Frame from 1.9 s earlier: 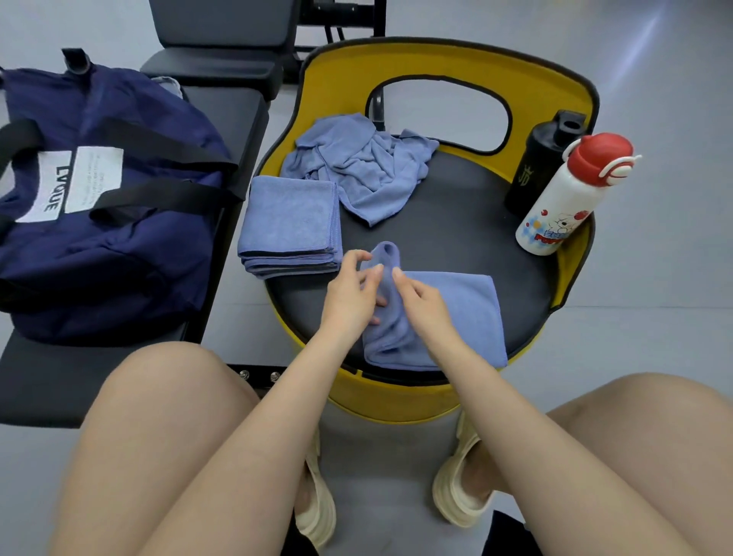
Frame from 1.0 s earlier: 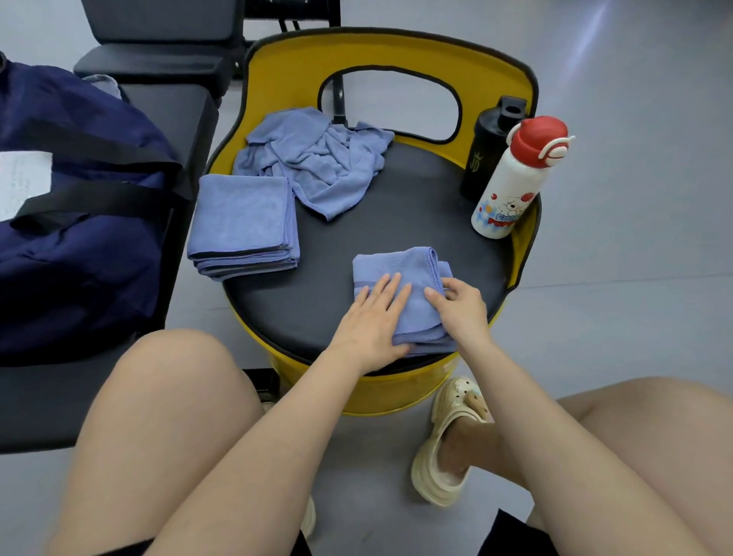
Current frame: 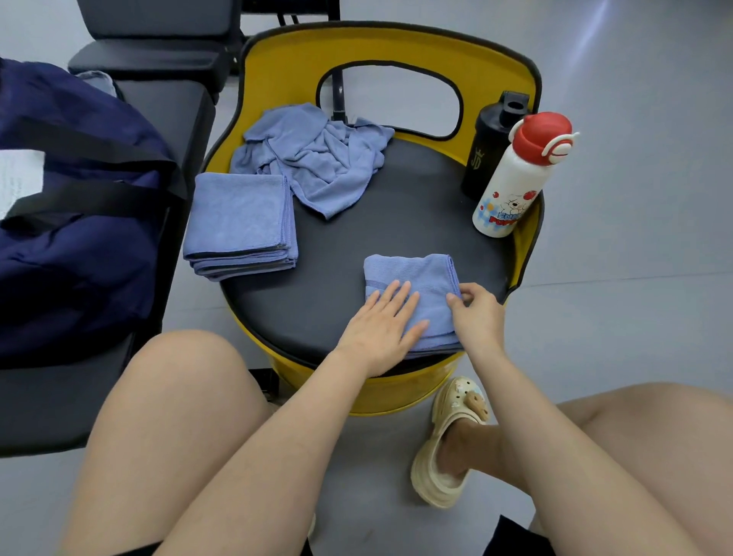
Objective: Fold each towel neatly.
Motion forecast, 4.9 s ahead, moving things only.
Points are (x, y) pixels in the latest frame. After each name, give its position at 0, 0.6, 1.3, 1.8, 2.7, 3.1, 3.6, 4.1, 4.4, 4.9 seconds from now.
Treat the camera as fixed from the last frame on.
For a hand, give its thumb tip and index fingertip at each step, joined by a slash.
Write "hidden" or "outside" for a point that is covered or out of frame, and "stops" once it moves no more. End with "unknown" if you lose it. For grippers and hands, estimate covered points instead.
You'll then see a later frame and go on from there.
blue towel with printed logo: (412, 302) (409, 300) (399, 296) (359, 256) (323, 193) (326, 180) stops
blue towel with printed logo: (318, 161) (318, 161) (318, 161) (318, 161) (318, 161) (318, 161) (320, 156) (325, 137) (328, 90) outside
left hand: (423, 319)/(416, 282) (405, 290)/(396, 259) (392, 301)/(391, 268) (355, 272)/(355, 243) (324, 229)/(324, 202) (310, 198)/(323, 171) (310, 157)/(317, 164) (324, 57)/(331, 60) outside unknown
right hand: (453, 293)/(455, 286) (415, 286)/(421, 258) (420, 296)/(427, 267) (379, 267)/(392, 244) (343, 221)/(358, 205) (342, 196)/(346, 176) (341, 183)/(339, 180) (344, 68)/(338, 73) outside outside

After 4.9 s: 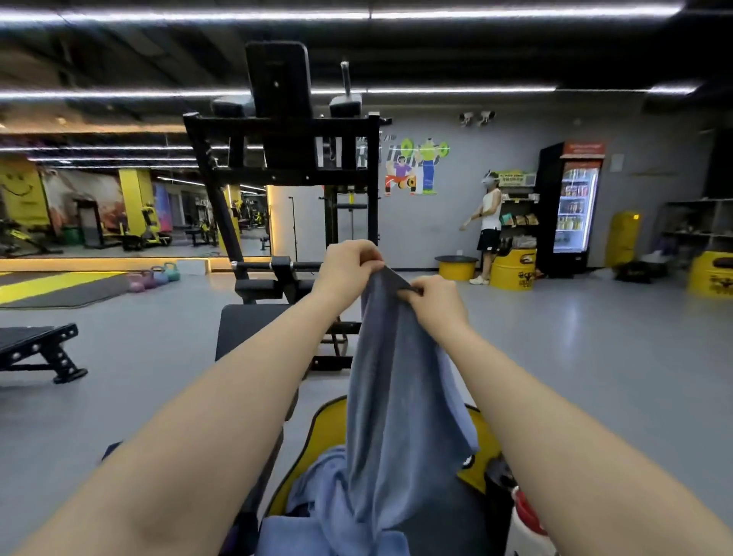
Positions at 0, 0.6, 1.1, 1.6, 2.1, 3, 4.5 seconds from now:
blue towel with printed logo: (401, 413) (441, 353) (410, 347) (401, 362) (428, 390) (399, 545) outside
left hand: (379, 260)/(383, 262) (392, 159)/(398, 159) (330, 94)/(341, 100) (297, 84)/(310, 89) (265, 125)/(276, 128) (304, 374)/(310, 374) outside
right hand: (401, 290)/(406, 305) (442, 173)/(445, 200) (518, 158)/(504, 161) (573, 190)/(551, 201) (621, 141)/(595, 145) (501, 390)/(495, 391) outside

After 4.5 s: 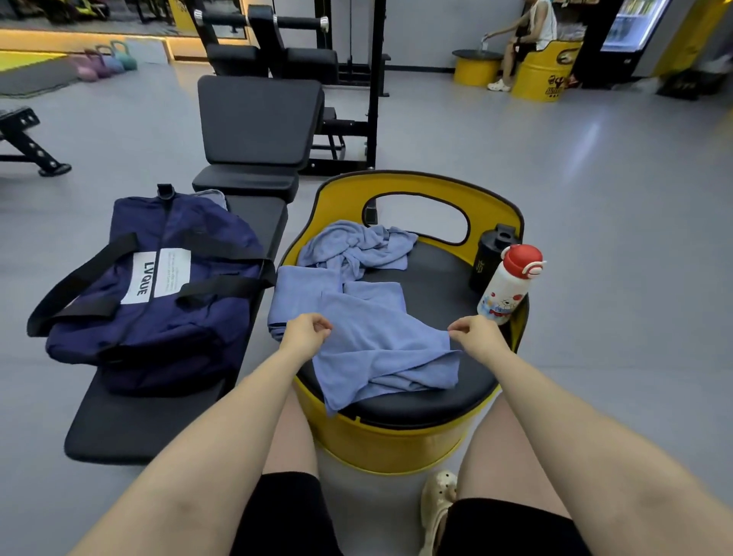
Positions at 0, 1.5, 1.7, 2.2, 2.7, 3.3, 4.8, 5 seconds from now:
blue towel with printed logo: (384, 353) (385, 322) (385, 310) (384, 309) (379, 327) (394, 295) (409, 348) (405, 349)
left hand: (325, 332)/(327, 332) (310, 259)/(310, 252) (303, 251)/(305, 242) (306, 248)/(307, 242) (304, 265)/(309, 260) (296, 238)/(293, 235) (345, 288)/(342, 269) (348, 295)/(347, 270)
right hand: (453, 331)/(448, 332) (469, 270)/(464, 268) (476, 257)/(474, 253) (472, 262)/(475, 256) (463, 282)/(459, 274) (501, 247)/(509, 235) (492, 287)/(494, 286) (480, 290)/(478, 288)

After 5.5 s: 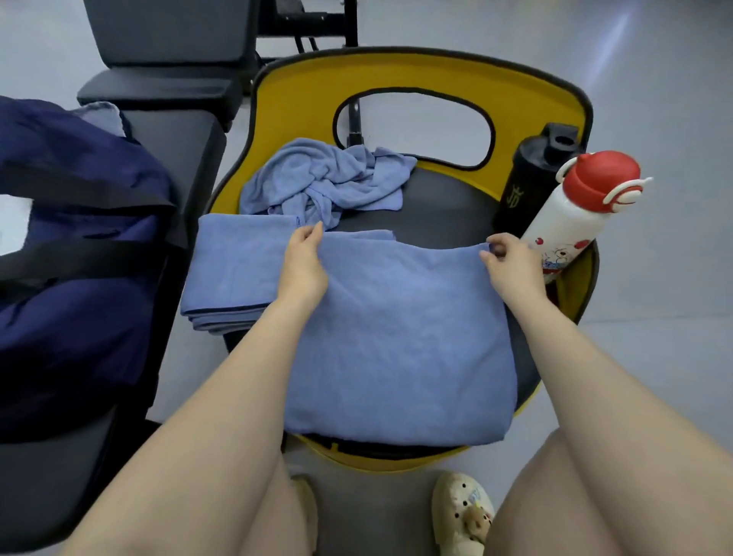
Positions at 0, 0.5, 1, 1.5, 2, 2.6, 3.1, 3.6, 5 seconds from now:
blue towel with printed logo: (401, 342) (399, 345) (397, 349) (398, 349) (400, 357) (402, 368) (403, 367) (402, 364) (407, 369)
left hand: (311, 257)/(316, 222) (388, 365)/(400, 328) (355, 437)/(369, 383) (309, 434)/(361, 390) (335, 459)/(357, 436) (368, 393)/(367, 349) (350, 318)/(360, 281) (328, 261)/(337, 251) (310, 368)/(328, 356)
right hand: (487, 249)/(490, 236) (415, 338)/(407, 312) (445, 427)/(431, 352) (451, 439)/(441, 360) (446, 466)/(435, 382) (416, 387)/(418, 341) (439, 326)/(446, 292) (466, 276)/(460, 253) (514, 361)/(501, 346)

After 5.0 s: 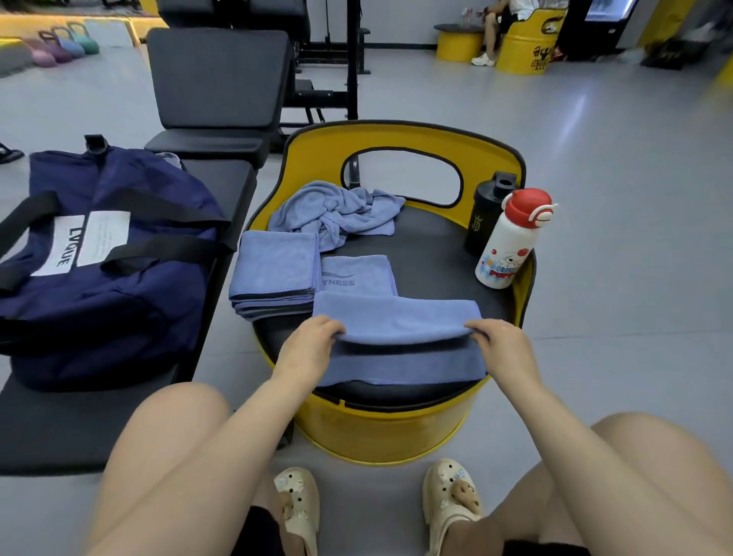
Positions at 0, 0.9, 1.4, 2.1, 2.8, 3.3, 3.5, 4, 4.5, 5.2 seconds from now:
blue towel with printed logo: (399, 337) (396, 343) (398, 345) (399, 347) (389, 359) (401, 357) (403, 356) (419, 349) stops
left hand: (328, 333)/(340, 328) (353, 359)/(354, 357) (391, 355)/(383, 321) (320, 328)/(299, 308) (313, 328)/(314, 338) (359, 312)/(356, 311) (364, 320)/(375, 314) (389, 343)/(389, 317) (403, 354)/(397, 323) (390, 347)/(380, 342)
right hand: (476, 330)/(468, 323) (463, 356)/(454, 351) (393, 335)/(395, 310) (426, 335)/(437, 311) (395, 362)/(401, 330) (380, 321)/(370, 335) (380, 341)/(381, 336) (444, 347)/(443, 346) (447, 357)/(463, 331) (440, 343)/(447, 336)

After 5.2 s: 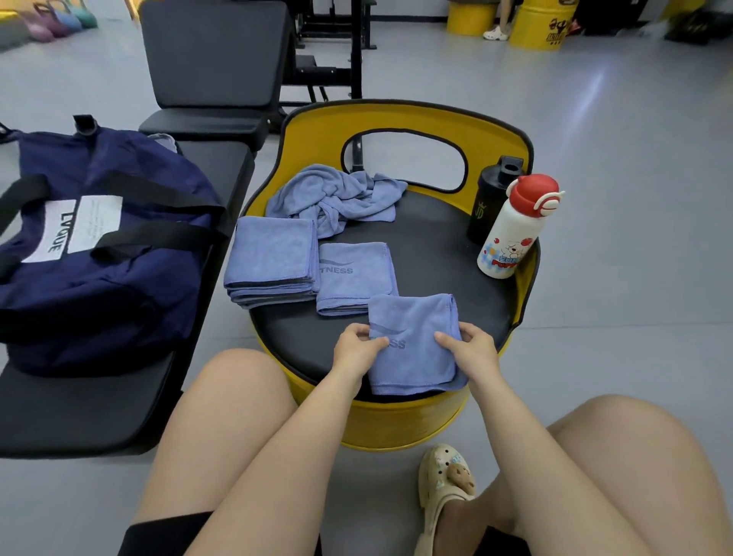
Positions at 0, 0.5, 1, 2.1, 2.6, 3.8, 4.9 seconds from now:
blue towel with printed logo: (413, 343) (385, 278) (357, 260) (358, 252) (356, 247) (351, 239) (351, 239)
blue towel: (333, 197) (333, 197) (333, 197) (333, 197) (333, 197) (331, 192) (313, 90)
left hand: (386, 337)/(376, 332) (351, 273)/(341, 262) (326, 251)/(323, 231) (351, 277)/(347, 241) (345, 273)/(345, 237) (298, 211)/(300, 199) outside
right hand: (437, 334)/(445, 327) (414, 270)/(417, 262) (382, 250)/(384, 247) (365, 276)/(357, 246) (372, 272)/(356, 243) (323, 198)/(320, 186) outside

